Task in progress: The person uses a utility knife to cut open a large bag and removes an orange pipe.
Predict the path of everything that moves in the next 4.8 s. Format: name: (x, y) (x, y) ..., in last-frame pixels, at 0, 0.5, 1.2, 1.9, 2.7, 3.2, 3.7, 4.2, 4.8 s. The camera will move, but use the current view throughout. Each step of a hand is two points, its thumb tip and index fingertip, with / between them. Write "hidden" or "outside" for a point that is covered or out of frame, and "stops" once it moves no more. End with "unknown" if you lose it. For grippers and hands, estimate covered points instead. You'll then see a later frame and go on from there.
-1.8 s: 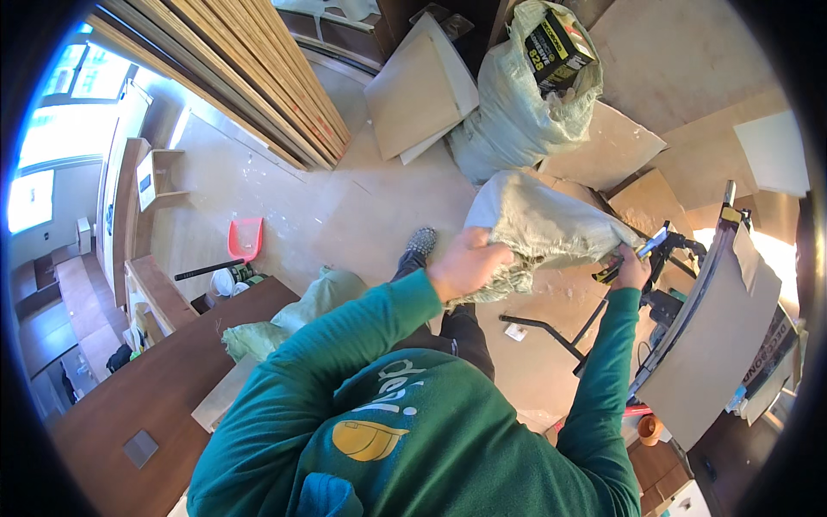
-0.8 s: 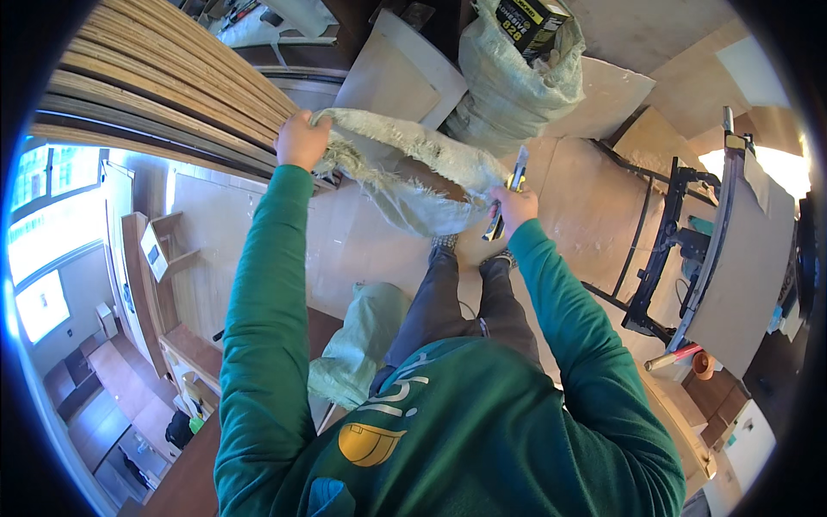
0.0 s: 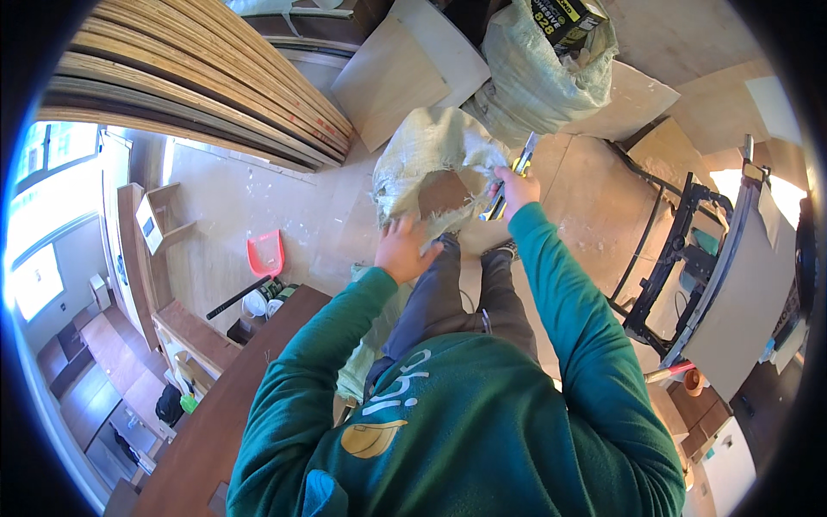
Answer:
empty pale woven sack: (437, 168) (458, 177) (468, 184) (443, 186) (423, 190) (430, 191) (447, 195) (437, 198) (413, 224)
yellow and black utility knife: (513, 178) (519, 204) (537, 189) (538, 173) (485, 204) (449, 234) (483, 258) (483, 253) (503, 264)
left hand: (430, 247)/(422, 220) (454, 192)/(445, 157) (462, 159)/(445, 144) (379, 202)/(388, 195) (366, 205)/(381, 202) (401, 210)/(373, 187) (420, 183)/(423, 162) (403, 175)/(404, 176) (319, 248)/(329, 246)
right hand: (497, 168)/(504, 169) (502, 195)/(509, 194) (518, 182)/(523, 188) (509, 176)/(526, 168) (462, 204)/(490, 201) (438, 237)/(450, 234) (479, 239)/(479, 236) (460, 271)/(463, 258) (478, 277)/(487, 262)

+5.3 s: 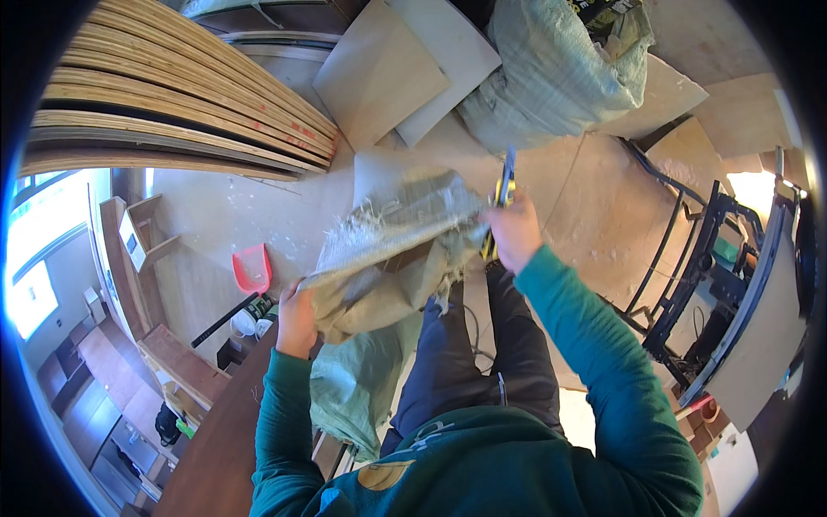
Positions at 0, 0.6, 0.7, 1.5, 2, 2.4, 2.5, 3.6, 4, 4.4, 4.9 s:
empty pale woven sack: (394, 252) (423, 170) (424, 169) (413, 163) (440, 174) (424, 173) (433, 175) (440, 179) stops
yellow and black utility knife: (501, 204) (526, 125) (543, 133) (483, 192) (508, 224) (503, 230) (505, 228) (571, 381) (522, 433) (516, 430) (526, 421)
left hand: (313, 293)/(320, 284) (346, 146)/(353, 153) (349, 149)/(348, 156) (409, 135)/(408, 123) (405, 99)/(406, 108) (367, 82)/(360, 73) (414, 98)/(410, 76) (434, 286)/(415, 288) (366, 253)/(379, 247) (420, 220)/(410, 216) (458, 331)/(471, 307)
right hand: (478, 214)/(486, 196) (519, 136)/(531, 118) (525, 147)/(537, 132) (461, 180)/(470, 184) (502, 210)/(502, 205) (480, 221)/(480, 224) (490, 218)/(489, 222) (558, 378)/(559, 381) (512, 437)/(508, 440) (514, 427)/(510, 425) (527, 418)/(523, 416)

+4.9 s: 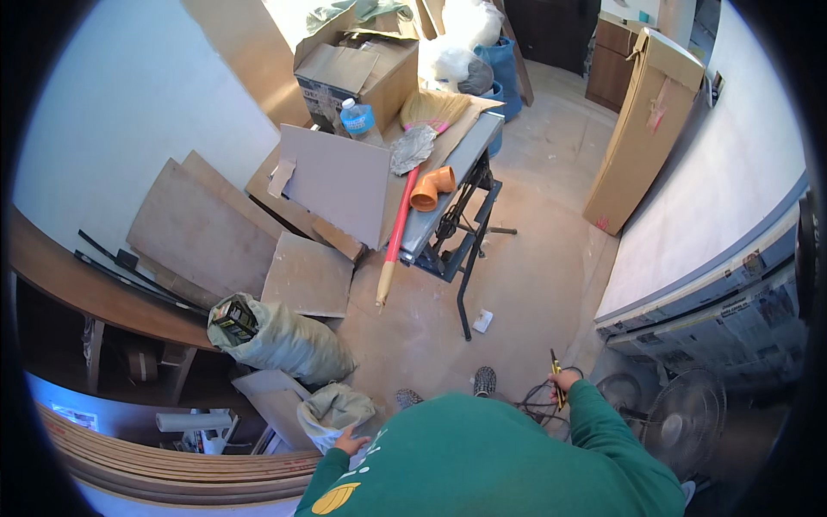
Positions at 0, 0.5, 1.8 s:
yellow and black utility knife: (557, 376) (550, 364) (472, 134)
left hand: (364, 439)/(361, 427) (371, 416)/(369, 418) (446, 412)/(443, 415)
right hand: (549, 377)/(550, 380) (545, 372)/(550, 372) (474, 142)/(474, 135)

